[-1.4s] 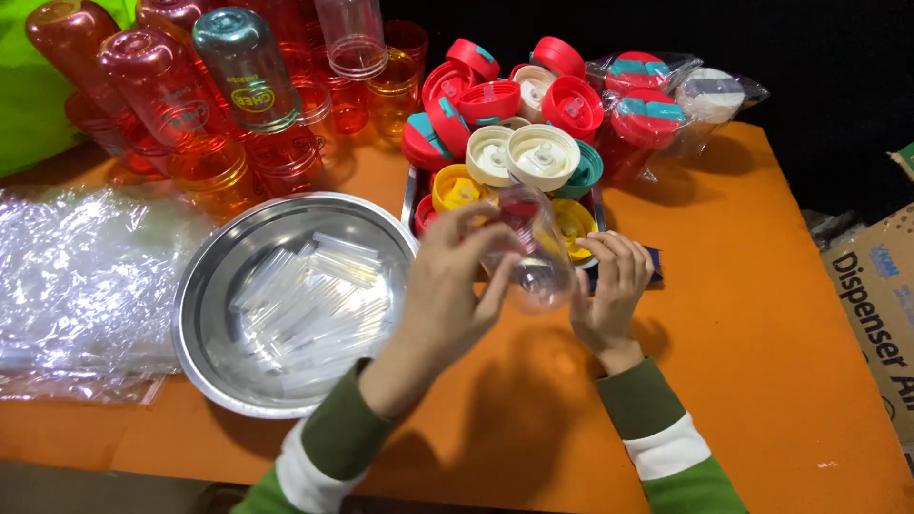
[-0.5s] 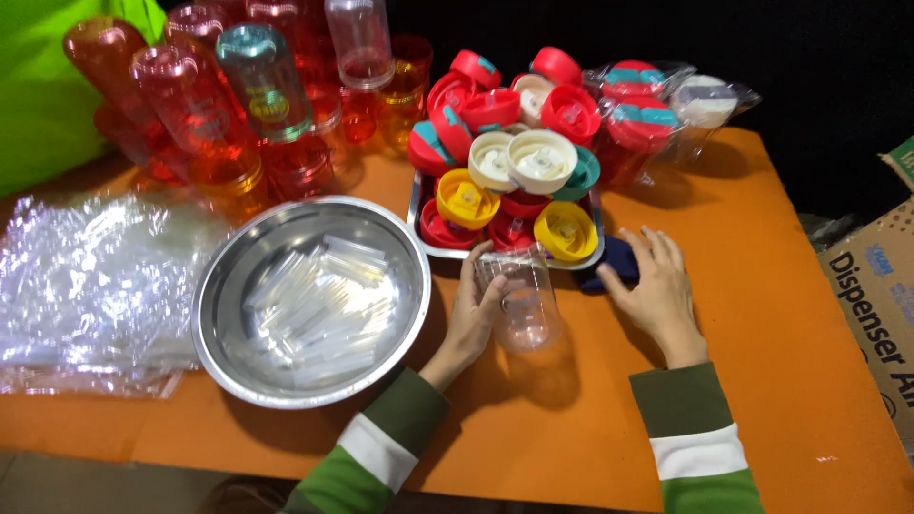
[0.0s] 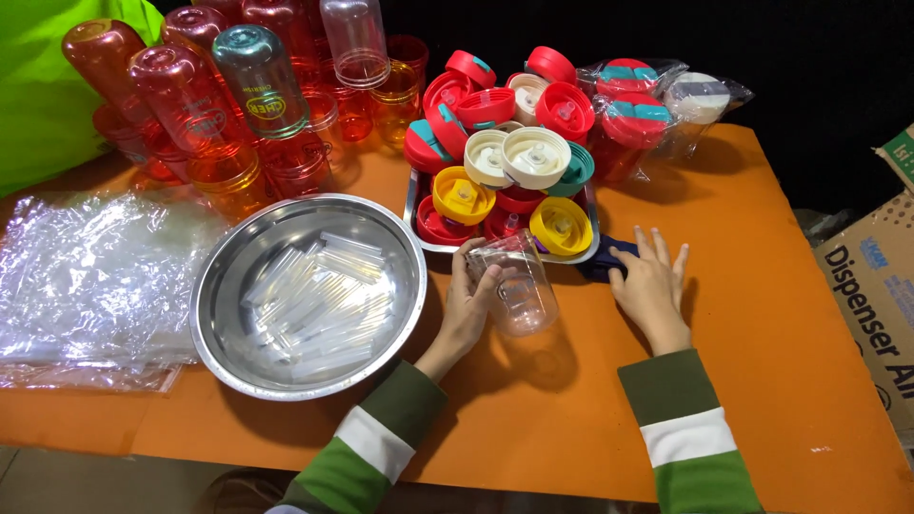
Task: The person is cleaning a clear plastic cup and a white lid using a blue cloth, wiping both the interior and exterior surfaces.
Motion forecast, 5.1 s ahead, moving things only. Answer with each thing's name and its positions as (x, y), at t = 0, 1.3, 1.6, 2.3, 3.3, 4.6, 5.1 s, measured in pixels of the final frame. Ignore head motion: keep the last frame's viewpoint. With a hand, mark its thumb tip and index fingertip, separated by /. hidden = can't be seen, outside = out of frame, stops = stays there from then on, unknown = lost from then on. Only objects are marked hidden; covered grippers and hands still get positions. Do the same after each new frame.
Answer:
clear plastic cup: (514, 284) (502, 266) (506, 276) (506, 284) (508, 282) (484, 264) (484, 264)
dark blue cloth: (607, 258) (520, 270) (514, 286) (521, 280) (558, 270) (539, 282) (519, 270)
left hand: (496, 266)/(483, 236) (516, 285)/(489, 241) (526, 296)/(490, 242) (529, 307)/(494, 247) (515, 303)/(478, 238) (565, 347)/(541, 285) (554, 328)/(520, 268)
right hand: (614, 270)/(611, 253) (541, 313)/(522, 306) (537, 295)/(546, 245) (548, 297)/(546, 262) (586, 274)/(566, 284) (575, 283)/(580, 282) (577, 288)/(565, 287)

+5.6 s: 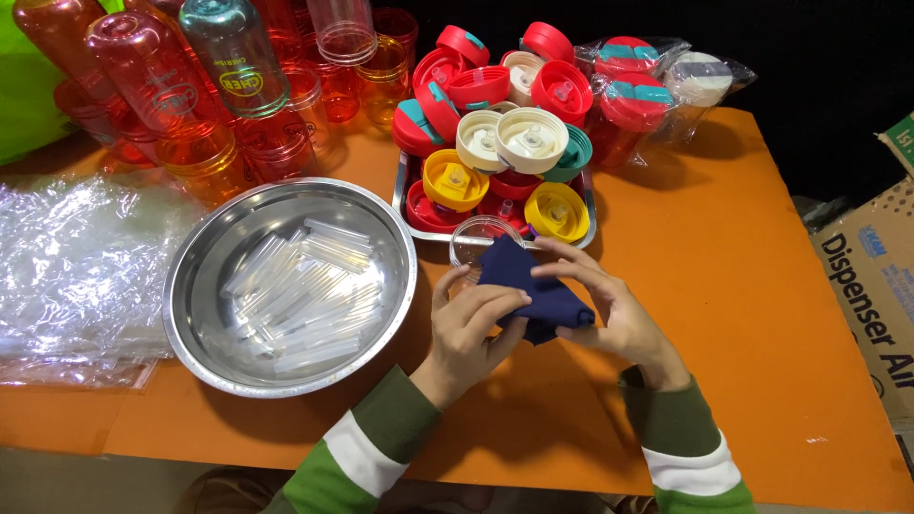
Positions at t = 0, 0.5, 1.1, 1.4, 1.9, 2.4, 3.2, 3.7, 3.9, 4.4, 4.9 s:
clear plastic cup: (478, 250) (478, 250) (478, 250) (478, 250) (478, 250) (478, 250) (478, 250) (488, 266) (500, 270) (510, 260) (528, 253)
dark blue cloth: (531, 290) (556, 315) (573, 325) (565, 321) (579, 317) (574, 317) (637, 249) (516, 277) (537, 266) (558, 249) (531, 274)
left hand: (524, 308)/(530, 302) (556, 355)/(538, 293) (534, 313)/(541, 294) (514, 298)/(527, 303) (540, 320)/(544, 299) (546, 310)/(552, 300) (520, 291)/(507, 253) (491, 267)/(495, 269) (499, 274)/(508, 281) (479, 268)/(497, 263) (472, 256)/(501, 243)
right hand: (543, 335)/(528, 273) (573, 292)/(557, 286) (591, 298)/(575, 287) (598, 304)/(588, 310) (632, 307)/(618, 317) (641, 302)/(624, 324) (627, 256)/(649, 232) (518, 308)/(504, 263) (522, 305)/(528, 248) (532, 293)/(545, 241) (507, 314)/(505, 273)

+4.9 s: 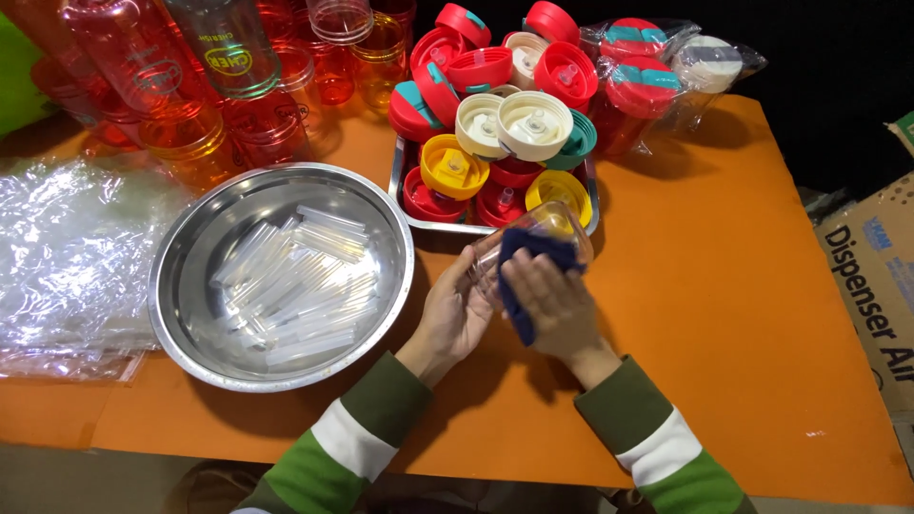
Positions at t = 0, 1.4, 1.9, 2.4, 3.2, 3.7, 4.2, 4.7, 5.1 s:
clear plastic cup: (528, 248) (540, 268) (547, 277) (529, 276) (528, 301) (520, 325) (514, 325) (508, 320) (508, 294)
dark blue cloth: (530, 268) (604, 265) (593, 254) (576, 251) (560, 276) (530, 278) (516, 290) (509, 294) (513, 301)
left hand: (469, 249)/(499, 237) (490, 268)/(517, 254) (501, 279)/(530, 265) (477, 270)/(509, 263) (514, 301)/(514, 313) (511, 298)/(504, 316) (486, 295)/(478, 315) (487, 284)/(478, 310) (460, 268)/(464, 297)
right hand: (504, 310)/(504, 267) (624, 251)/(585, 245) (626, 253)/(583, 242) (601, 273)/(556, 254) (553, 261)/(534, 276) (528, 299)/(502, 270) (527, 282)/(493, 296) (519, 346)/(496, 295) (549, 265)/(508, 284)

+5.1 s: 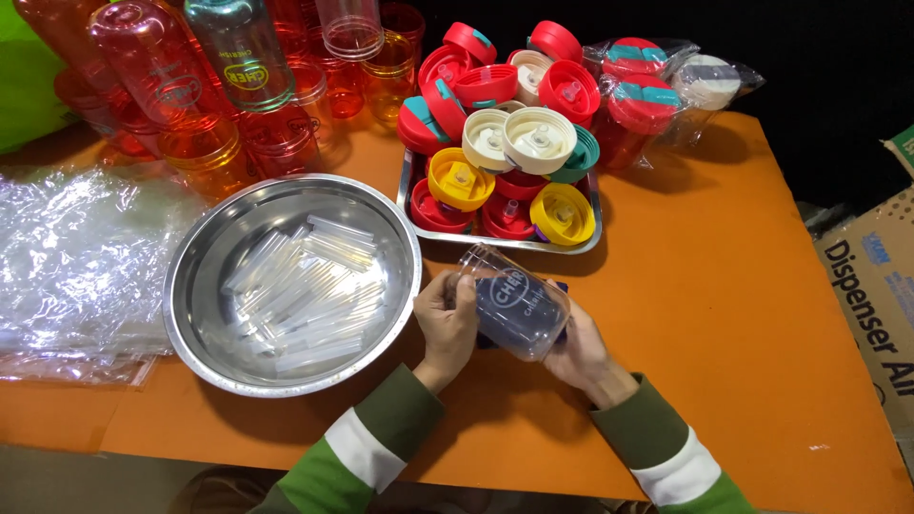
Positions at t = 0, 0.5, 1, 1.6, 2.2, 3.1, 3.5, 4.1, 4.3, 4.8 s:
clear plastic cup: (513, 303) (502, 294) (515, 294) (507, 264) (502, 268) (505, 273) (526, 281) (511, 271) (516, 267) (513, 263)
dark blue cloth: (517, 310) (521, 294) (522, 310) (499, 295) (564, 268) (560, 268) (579, 256) (545, 275) (578, 249) (584, 238)
left hand: (465, 278)/(468, 306) (486, 280)/(494, 306) (468, 272)/(478, 301) (459, 263)/(474, 292) (461, 261)/(474, 287) (466, 264)/(475, 291) (495, 289)/(504, 298) (493, 304)/(517, 301) (488, 294)/(513, 290) (466, 277)/(488, 280)
right hand: (553, 275)/(512, 294) (512, 352)/(499, 305) (555, 269)/(524, 284) (494, 351)/(493, 302) (566, 285)/(567, 246) (533, 324)/(536, 273) (559, 308)/(554, 257) (502, 342)/(505, 294) (529, 318)/(538, 265) (537, 306)/(549, 254)

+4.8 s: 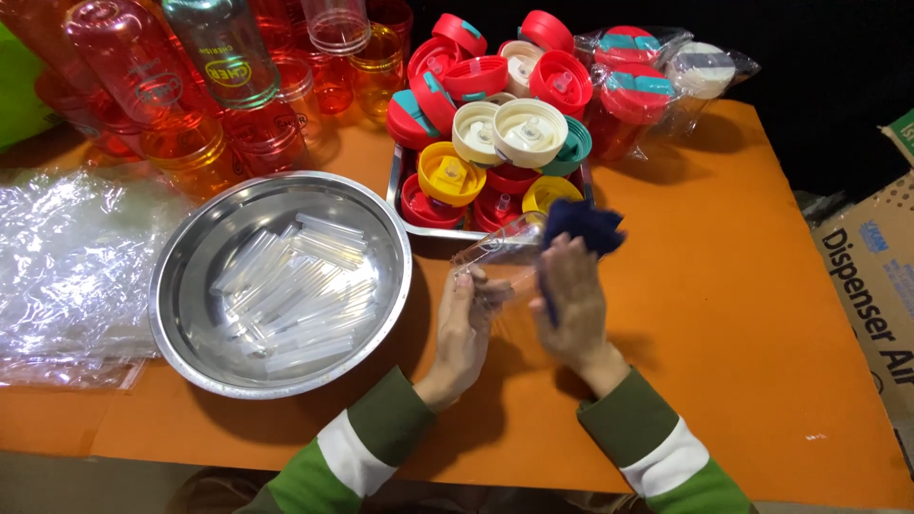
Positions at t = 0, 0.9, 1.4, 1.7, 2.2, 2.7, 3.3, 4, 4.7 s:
clear plastic cup: (507, 261) (530, 296) (511, 317) (521, 326) (522, 328) (545, 314) (529, 337) (511, 311) (530, 319)
dark blue cloth: (578, 236) (557, 264) (520, 275) (509, 328) (528, 286) (543, 312) (545, 292) (517, 268) (526, 328)
left hand: (460, 277)/(482, 279) (491, 280)/(499, 306) (499, 310)/(485, 341) (461, 292)/(471, 333) (468, 290)/(476, 331) (490, 293)/(506, 315) (504, 272)/(518, 303) (502, 298)/(500, 312) (473, 313)/(487, 327)
right hand: (532, 304)/(544, 252) (599, 284)/(558, 252) (535, 315)/(521, 263) (537, 283)/(501, 310) (548, 286)/(509, 280) (559, 269)/(539, 292) (560, 274)/(516, 288) (531, 311)/(515, 270) (542, 274)/(523, 306)

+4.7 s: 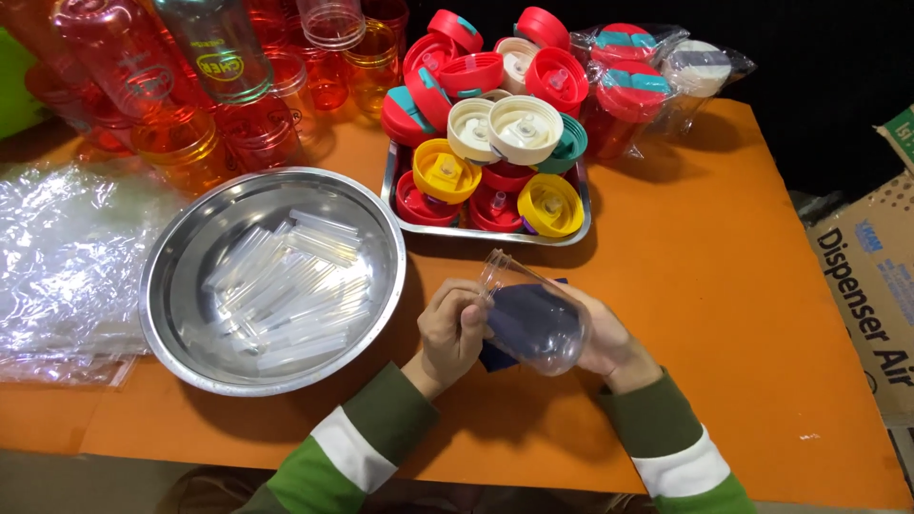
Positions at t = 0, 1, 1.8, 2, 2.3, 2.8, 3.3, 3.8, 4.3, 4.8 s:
clear plastic cup: (530, 314) (491, 275) (504, 276) (520, 280) (524, 265) (525, 300) (465, 243) (494, 272) (514, 280) (518, 290)
dark blue cloth: (526, 323) (550, 276) (531, 273) (545, 277) (544, 274) (558, 255) (547, 287) (529, 280) (539, 303) (531, 310)
left hand: (473, 308)/(486, 322) (426, 264)/(452, 288) (454, 274)/(469, 299) (482, 284)/(483, 282) (522, 299)/(496, 240) (559, 360)/(519, 265) (510, 276)/(431, 228) (518, 300)/(480, 234) (516, 311)/(504, 244) (519, 322)/(518, 250)
right hand: (542, 268)/(523, 301) (557, 299)/(533, 267) (568, 281)/(528, 265) (549, 291)/(536, 262) (585, 263)/(553, 247) (574, 298)/(556, 250) (585, 270)/(545, 254) (524, 319)/(511, 278) (522, 326)/(525, 281) (539, 332)/(556, 247)

